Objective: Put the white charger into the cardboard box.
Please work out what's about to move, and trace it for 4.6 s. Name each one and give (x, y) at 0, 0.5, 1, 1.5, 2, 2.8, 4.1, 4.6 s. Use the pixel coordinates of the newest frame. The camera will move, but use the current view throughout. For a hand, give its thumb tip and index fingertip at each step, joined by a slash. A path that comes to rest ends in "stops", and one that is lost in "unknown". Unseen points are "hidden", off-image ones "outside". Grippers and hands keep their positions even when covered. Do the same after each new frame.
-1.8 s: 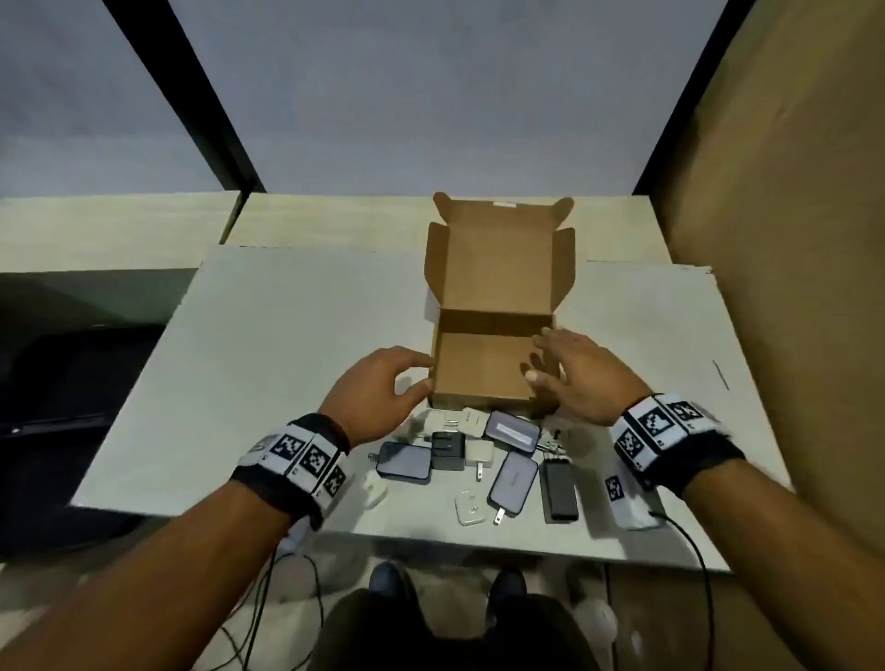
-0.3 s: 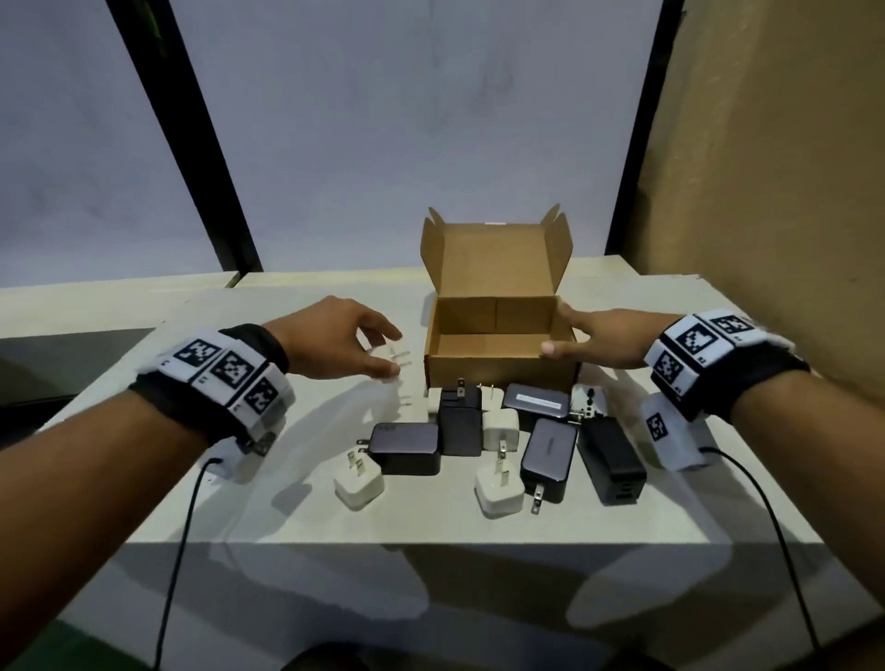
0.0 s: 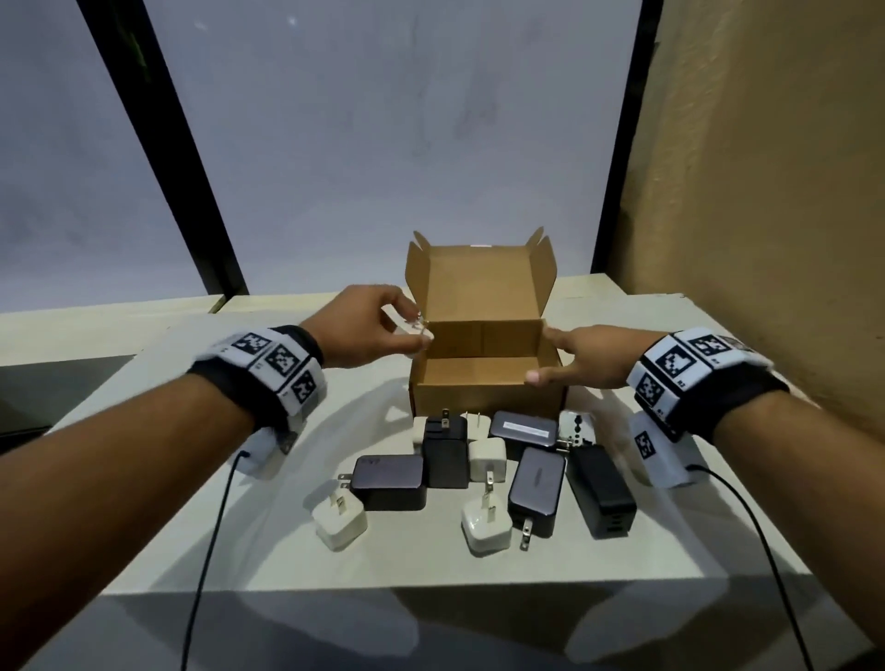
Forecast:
small white charger: (411, 329) (450, 349) (446, 355) (439, 358) stops
small white charger: (339, 520) (339, 520) (339, 520) (343, 521) (349, 404) (464, 345) (467, 359) (467, 359)
left hand: (434, 341)/(416, 322) (463, 358)/(447, 345) (467, 331)/(450, 324) (386, 503)/(373, 451) (384, 414)/(390, 398) (480, 366)/(472, 335) (457, 405)/(482, 404) (417, 447)/(421, 412)

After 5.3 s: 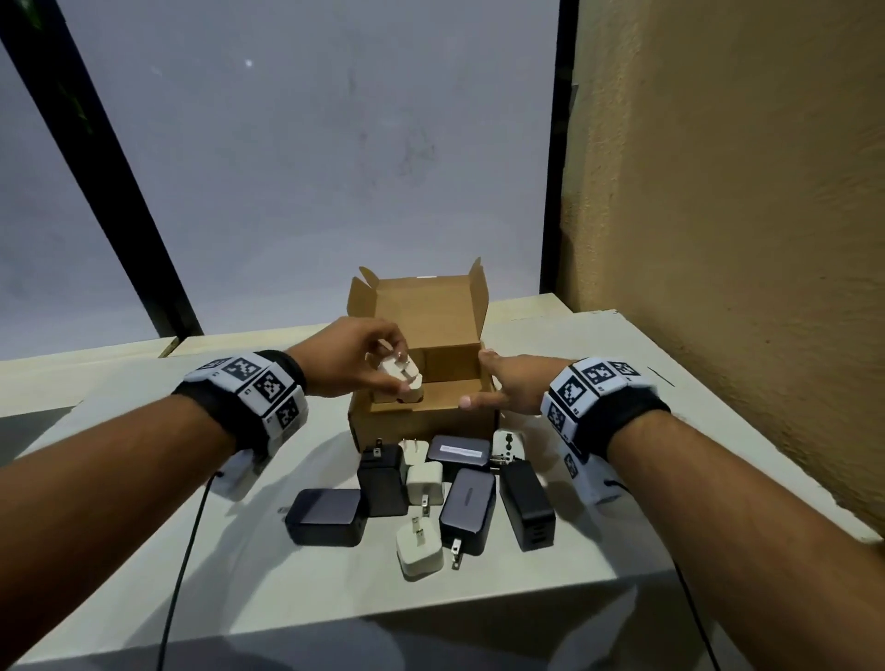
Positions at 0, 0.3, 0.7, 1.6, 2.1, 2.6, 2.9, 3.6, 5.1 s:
small white charger: (401, 369) (420, 351) (441, 389) (434, 384) stops
small white charger: (413, 451) (413, 451) (413, 451) (413, 451) (413, 451) (413, 451) (413, 451) (413, 451) (383, 412)
left hand: (409, 388)/(404, 360) (431, 364)/(435, 336) (436, 398)/(458, 377) (427, 375)/(442, 368) (389, 395)/(377, 387) (386, 398)/(395, 383) (393, 397)/(391, 393) (424, 381)/(430, 372) (376, 423)/(387, 384)

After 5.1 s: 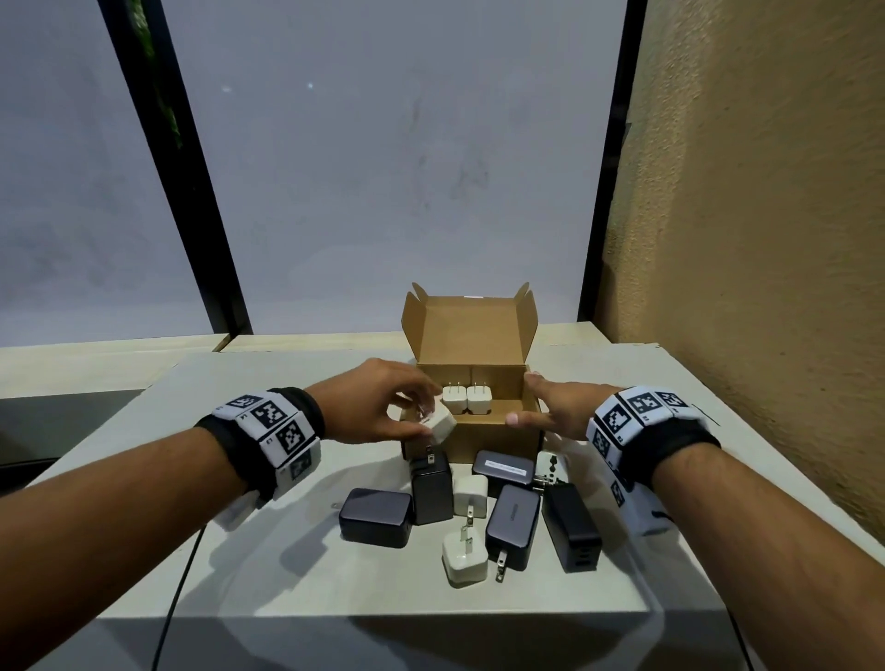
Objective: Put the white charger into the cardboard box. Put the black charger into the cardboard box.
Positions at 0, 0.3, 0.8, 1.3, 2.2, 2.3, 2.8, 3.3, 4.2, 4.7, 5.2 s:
small white charger: (437, 422) (440, 402) (486, 401) (500, 409) (503, 399) stops
left hand: (430, 431)/(440, 395) (437, 409)/(451, 369) (481, 415)/(511, 394) (497, 416)/(528, 413) (498, 406)/(511, 404) (499, 406)/(512, 405) (447, 390)/(468, 398) (439, 403)/(457, 408) (453, 572)/(490, 534) (426, 543)/(417, 461) (378, 531)/(373, 485)
right hand: (506, 418)/(527, 376) (506, 417)/(528, 381) (507, 418)/(526, 383) (505, 418)/(531, 396) (504, 418)/(527, 389) (503, 418)/(526, 389) (502, 417)/(524, 387) (507, 418)/(527, 387) stops

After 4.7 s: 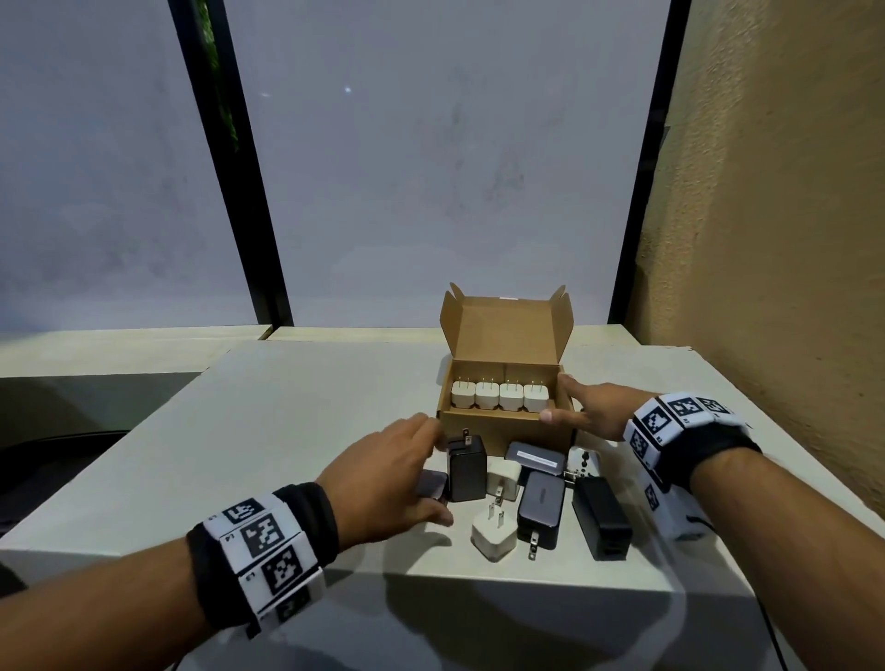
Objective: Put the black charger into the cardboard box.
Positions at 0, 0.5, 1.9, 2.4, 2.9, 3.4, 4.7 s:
dark grey charger: (430, 486) (410, 481) (481, 377) (475, 394) (467, 393) (466, 399) hidden
left hand: (464, 514)/(457, 441) (419, 503)/(414, 463) (484, 392)/(490, 357) (480, 404)/(480, 375) (465, 396)/(479, 368) (465, 400)/(475, 388) (459, 490)/(512, 424)

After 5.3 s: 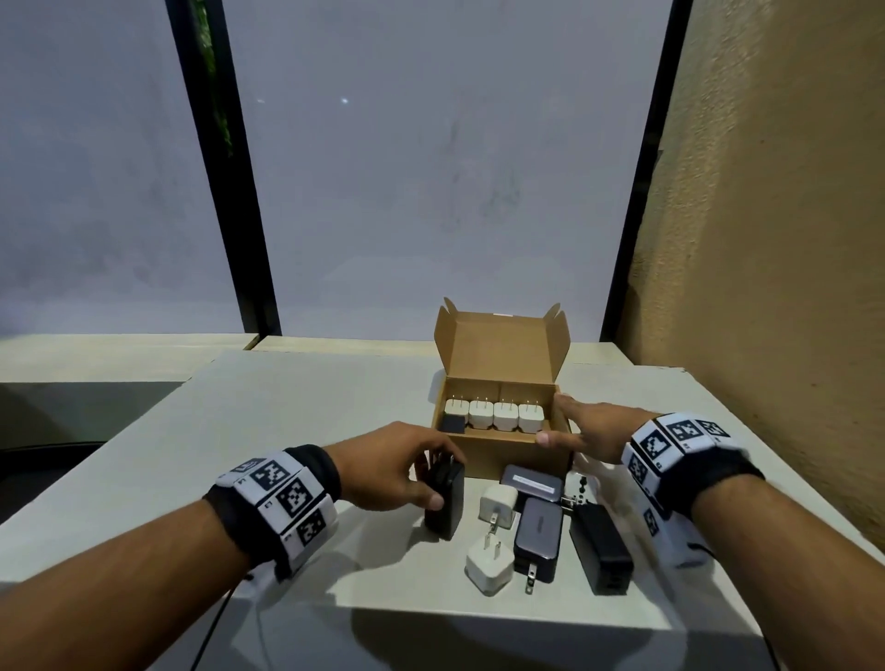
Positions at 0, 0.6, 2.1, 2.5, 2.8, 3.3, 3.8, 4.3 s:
black charger: (444, 495) (465, 398) (471, 421) (472, 423) stops
left hand: (446, 496)/(468, 456) (470, 379)/(468, 360) (477, 415)/(479, 408) (481, 414)/(480, 409) (487, 413)/(487, 403) (490, 416)/(487, 409) (485, 420)/(483, 416) (567, 547)/(563, 478)

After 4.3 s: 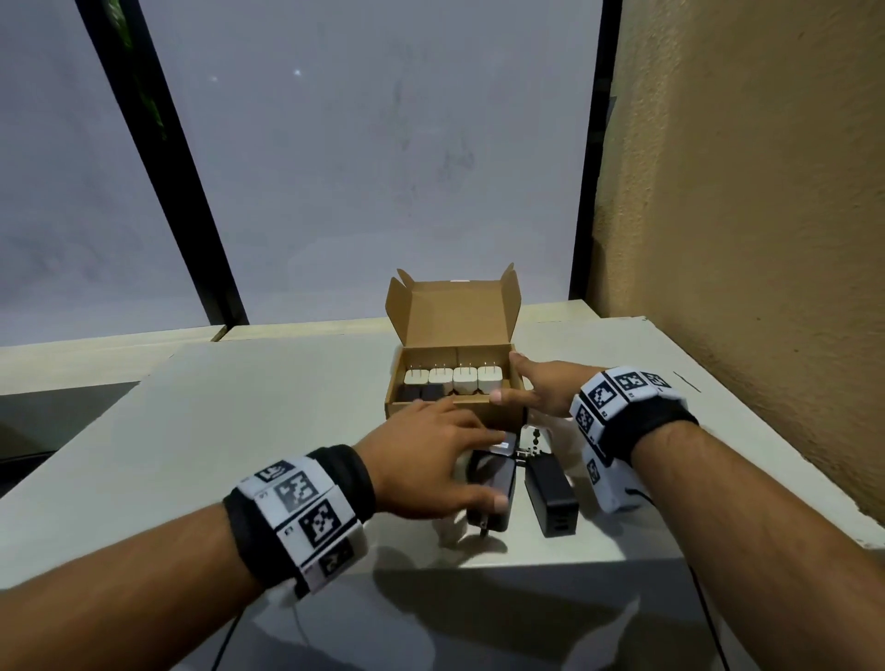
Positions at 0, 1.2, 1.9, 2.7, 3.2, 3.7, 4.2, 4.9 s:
grey and black charger: (491, 487) (504, 493) (460, 362) (460, 374) (476, 389) (470, 394) (465, 393) (457, 391)
left hand: (511, 496)/(511, 432) (519, 511)/(499, 447) (457, 340)/(441, 330) (473, 342)/(453, 357) (498, 371)/(477, 367) (465, 381)/(452, 372) (472, 379)/(446, 369) (585, 518)/(549, 455)

